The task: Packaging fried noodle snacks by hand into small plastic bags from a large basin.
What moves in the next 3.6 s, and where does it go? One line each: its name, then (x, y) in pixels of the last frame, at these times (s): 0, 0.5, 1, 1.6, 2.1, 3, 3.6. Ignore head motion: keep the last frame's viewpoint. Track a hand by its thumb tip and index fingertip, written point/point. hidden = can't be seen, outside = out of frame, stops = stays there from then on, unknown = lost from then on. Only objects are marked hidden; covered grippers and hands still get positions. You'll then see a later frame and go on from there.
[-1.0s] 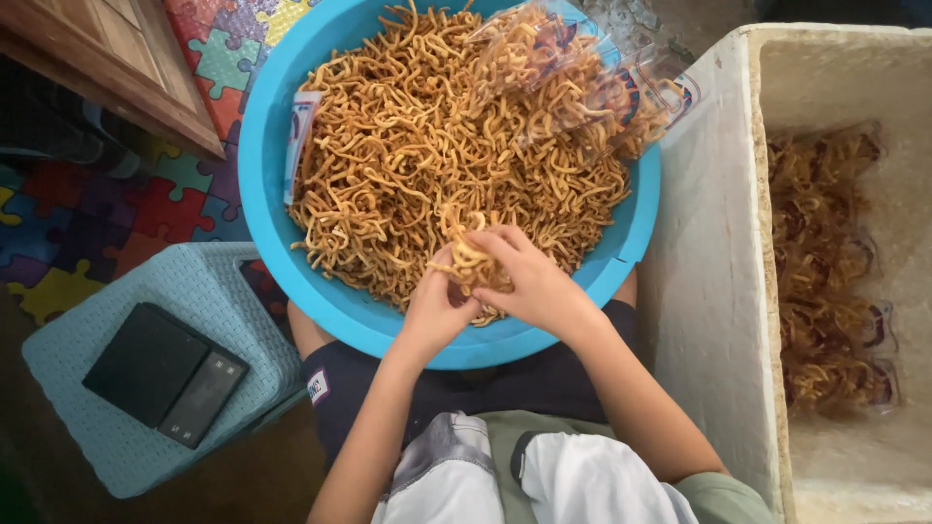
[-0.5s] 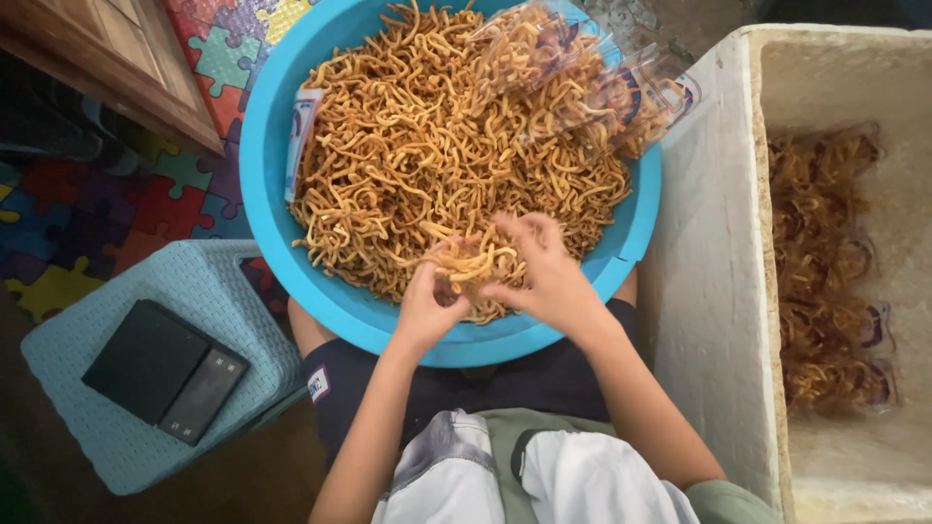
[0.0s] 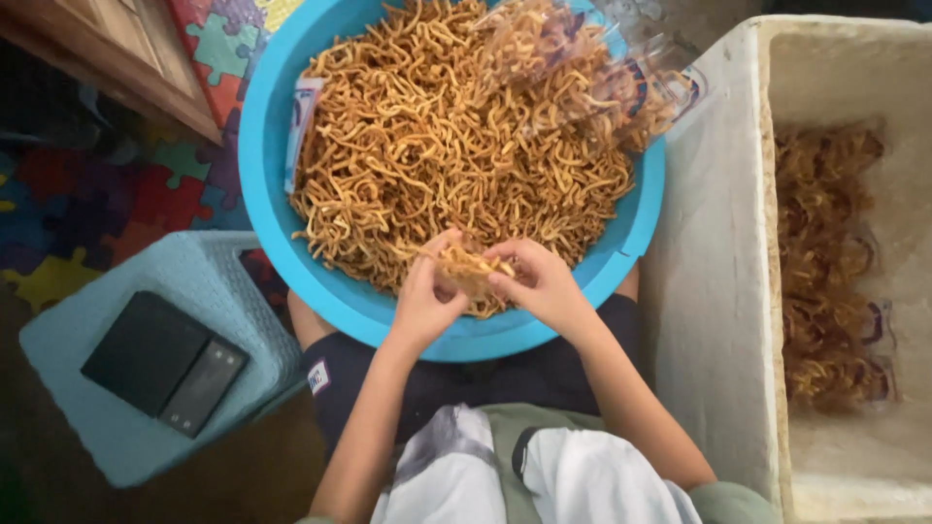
small clear plastic snack bag: (462, 279) (456, 281) (456, 268) (434, 262) (407, 270) (419, 274) (466, 273)
left hand: (455, 289)/(453, 231) (451, 291)/(455, 236) (444, 299)/(443, 242) (430, 288)/(428, 231) (401, 299)/(397, 246) (409, 303)/(407, 253) (457, 298)/(462, 243)
right hand: (487, 281)/(485, 258) (480, 272)/(477, 268) (482, 256)/(487, 224) (478, 298)/(479, 274) (467, 316)/(461, 275) (488, 294)/(486, 291) (521, 297)/(505, 268)

